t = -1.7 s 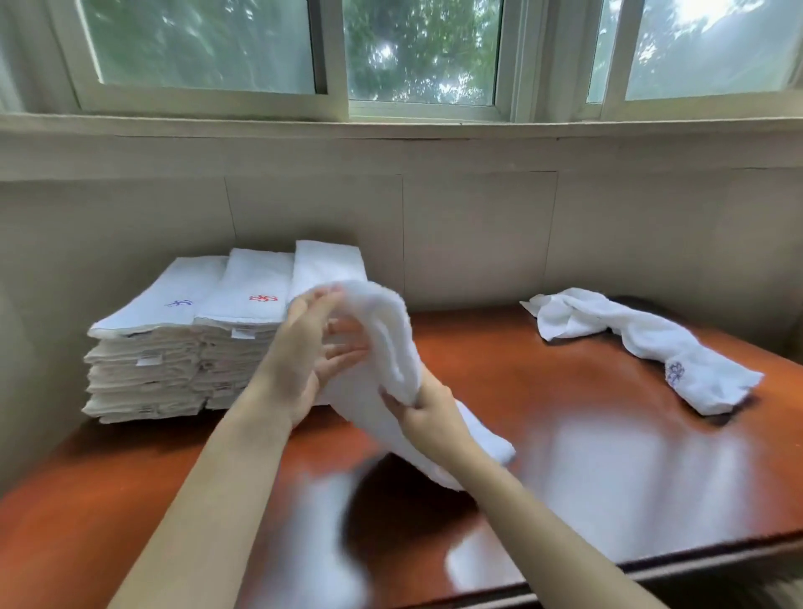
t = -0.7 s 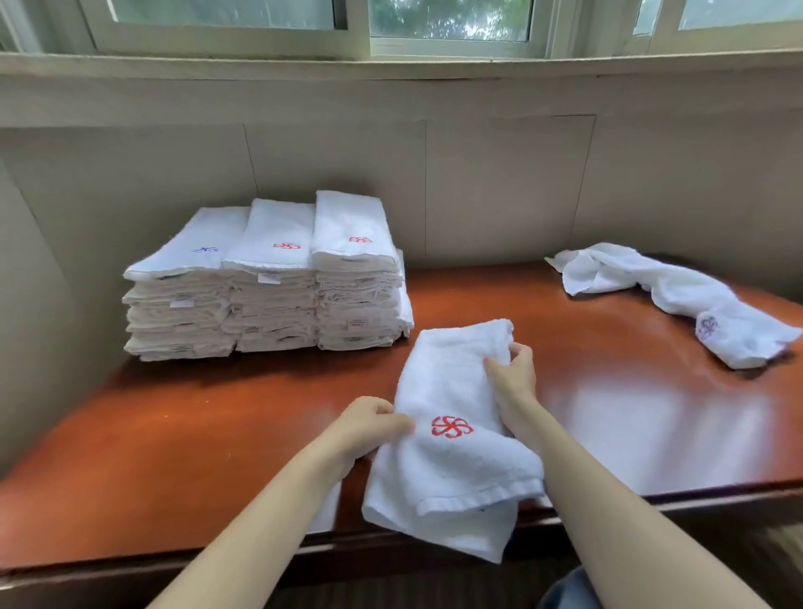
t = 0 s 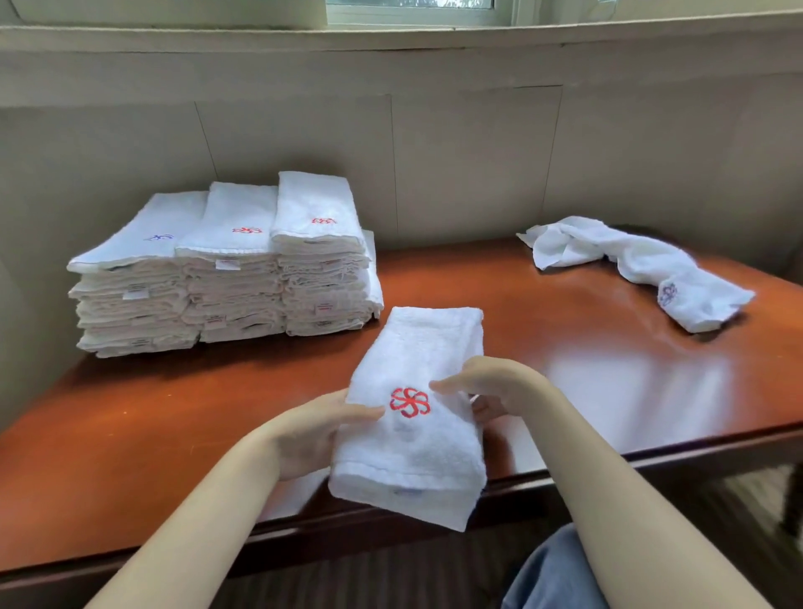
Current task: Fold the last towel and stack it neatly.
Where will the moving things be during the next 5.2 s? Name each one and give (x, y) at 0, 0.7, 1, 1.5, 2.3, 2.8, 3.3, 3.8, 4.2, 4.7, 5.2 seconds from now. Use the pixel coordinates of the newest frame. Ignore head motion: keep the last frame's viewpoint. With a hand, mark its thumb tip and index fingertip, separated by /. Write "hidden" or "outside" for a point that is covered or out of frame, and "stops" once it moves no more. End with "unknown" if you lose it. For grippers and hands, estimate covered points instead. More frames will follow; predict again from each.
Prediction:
white towel with red flower emblem: (417, 399) (419, 409) (421, 402) (431, 389) (207, 195) (167, 203) (182, 230) (153, 212) (142, 217) (148, 218) (177, 227)
left hand: (393, 417)/(407, 407) (397, 384)/(347, 358) (404, 347)/(395, 352) (417, 308)/(413, 317) (110, 63)/outside (96, 98)/(54, 98) (146, 194)/(140, 181) (119, 228)/(125, 229) (109, 234)/(98, 249) (108, 224)/(121, 243) (136, 208)/(148, 191)
right hand: (428, 388)/(443, 392) (477, 368)/(496, 362) (472, 331)/(473, 338) (468, 308)/(467, 312) (240, 129)/(243, 38) (186, 142)/(198, 142) (208, 207)/(214, 208) (178, 219)/(178, 227) (142, 226)/(153, 245) (167, 215)/(195, 228) (204, 198)/(195, 180)

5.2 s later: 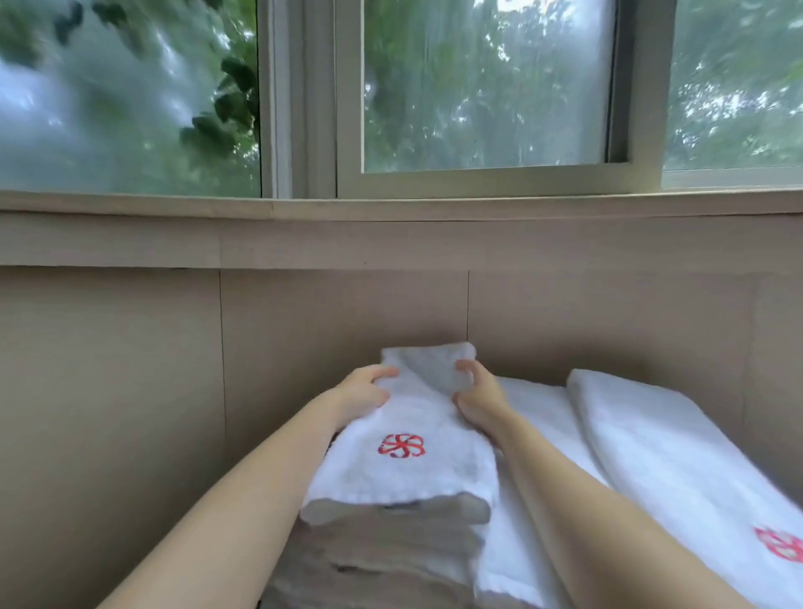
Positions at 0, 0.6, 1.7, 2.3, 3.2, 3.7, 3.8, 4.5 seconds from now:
left hand: (378, 398)/(395, 374) (358, 472)/(357, 449) unknown
right hand: (463, 396)/(453, 366) (453, 463)/(458, 466) unknown

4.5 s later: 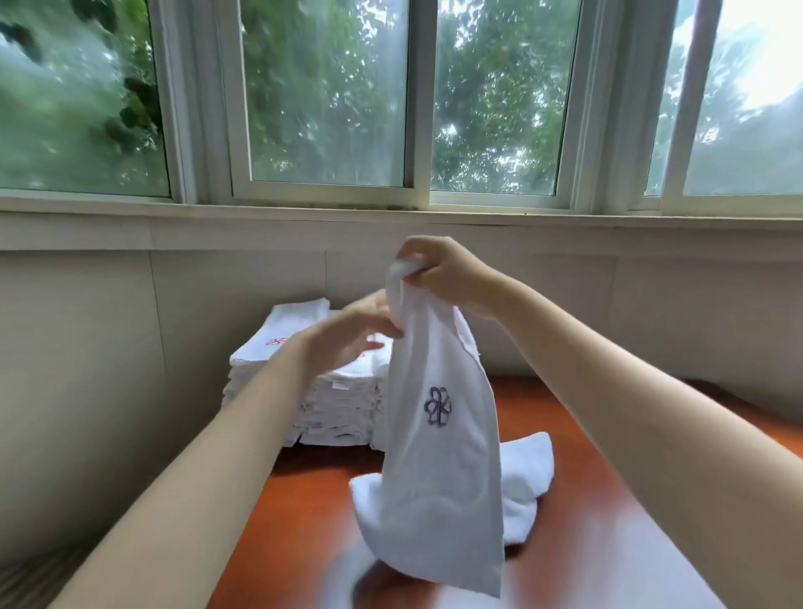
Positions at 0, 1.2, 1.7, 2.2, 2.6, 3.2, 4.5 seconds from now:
white towel with purple flower emblem: (442, 452) (475, 319) (447, 389) (463, 365) (451, 448) (418, 521) (405, 564)
left hand: (405, 335)/(420, 313) (307, 189)/(252, 228) (206, 260)/(188, 275) (228, 164)/(202, 179) (325, 358)/(312, 357) (271, 452)/(272, 429) (179, 503)/(194, 496)
right hand: (412, 275)/(392, 267) (722, 76)/(728, 72) (673, 167)/(675, 164) (778, 157)/(782, 162) (598, 356)/(594, 357) (532, 459)/(523, 452) (585, 506)/(573, 500)

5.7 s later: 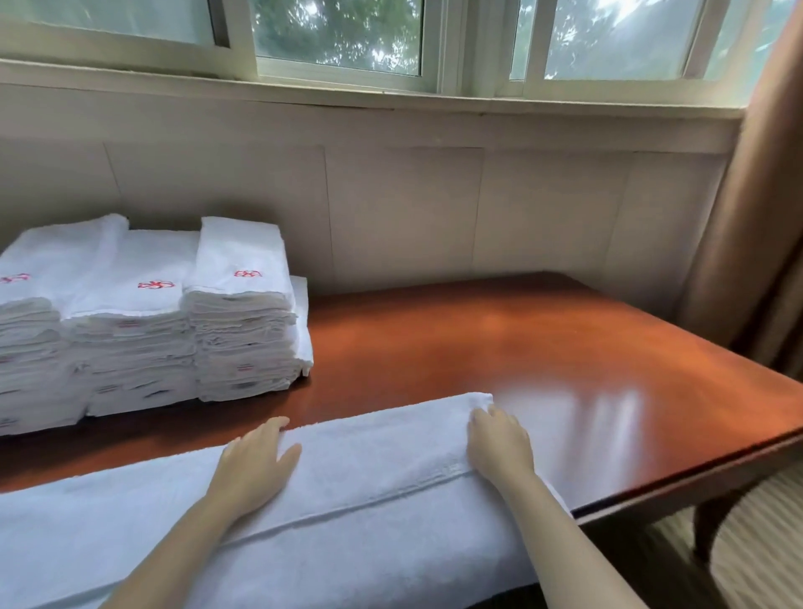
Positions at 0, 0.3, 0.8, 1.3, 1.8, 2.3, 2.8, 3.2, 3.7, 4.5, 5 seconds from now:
white towel with purple flower emblem: (301, 515) (285, 508) (251, 525) (220, 541) (220, 541) (220, 472) (232, 458) (258, 461) (216, 471) (222, 466) (262, 456)
left hand: (293, 437)/(287, 413) (239, 440)/(247, 443) (128, 449)/(136, 449) (24, 500)/(19, 474) outside/(140, 607) outside outside (87, 461)/(82, 451) (251, 423)/(251, 424) (179, 422)/(173, 441) (150, 476)/(126, 449)
right hand: (486, 425)/(480, 418) (427, 416)/(428, 392) (438, 401)/(426, 396) (311, 462)/(310, 431) outside (298, 413)/(283, 417) (272, 411)/(284, 419) (290, 417)/(286, 416) (477, 417)/(471, 413) (482, 373)/(484, 375) (330, 427)/(333, 398)

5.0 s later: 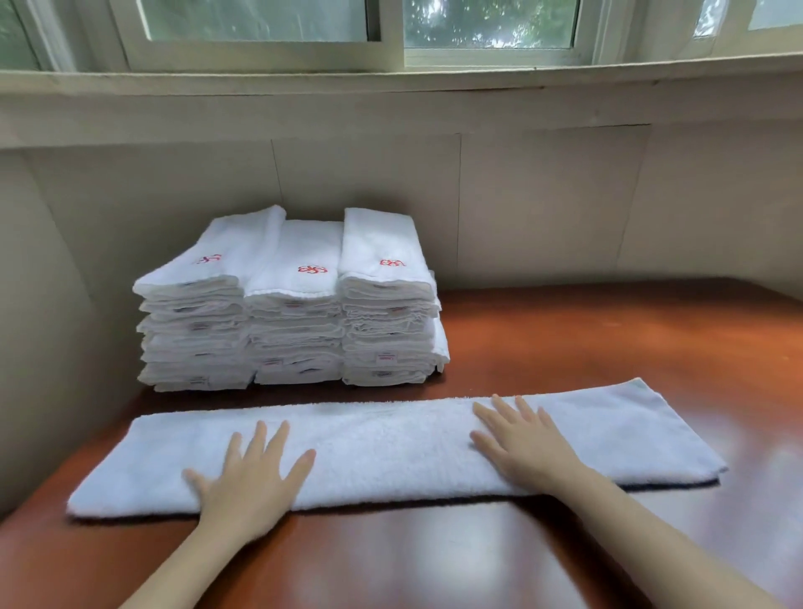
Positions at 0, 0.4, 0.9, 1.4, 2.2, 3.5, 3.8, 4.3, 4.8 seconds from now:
white towel with purple flower emblem: (401, 450) (401, 450) (426, 445) (473, 443) (516, 439) (470, 442) (493, 425) (435, 363) (447, 464)
left hand: (306, 449)/(285, 419) (204, 433)/(207, 418) (121, 476)/(59, 504) (374, 402)/(370, 400) (440, 418)/(425, 436) (374, 418)/(354, 432) (379, 362)/(371, 335) (390, 387)/(409, 376) (376, 458)/(363, 452)
right hand: (473, 431)/(472, 400) (474, 430)/(485, 403) (348, 446)/(349, 416) (428, 347)/(387, 384) (631, 414)/(641, 427) (612, 431)/(628, 395) (398, 478)/(417, 374) (532, 259)/(498, 263) (577, 410)/(580, 391)

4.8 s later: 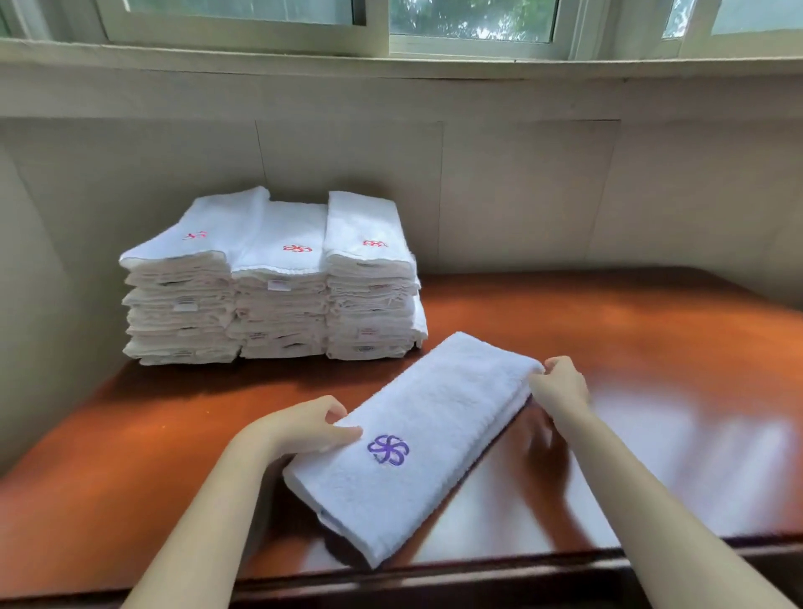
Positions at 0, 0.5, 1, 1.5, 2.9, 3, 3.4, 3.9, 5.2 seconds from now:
white towel with purple flower emblem: (424, 433) (422, 446) (419, 448) (413, 448) (447, 425) (433, 411) (326, 316) (305, 204) (300, 220)
left hand: (359, 421)/(347, 417) (330, 453)/(327, 464) (365, 437)/(354, 441) (372, 423)/(354, 446) (415, 338)/(409, 335) (394, 314)/(388, 310) (272, 172)/(271, 166) (251, 79)/(244, 107) (269, 229)/(260, 230)
right hand: (541, 380)/(545, 364) (383, 438)/(379, 409) (452, 397)/(460, 390) (511, 361)/(510, 370) (478, 286)/(470, 272) (467, 267)/(450, 269) (377, 211)/(379, 208) (337, 74)/(344, 93) (313, 223)/(316, 225)

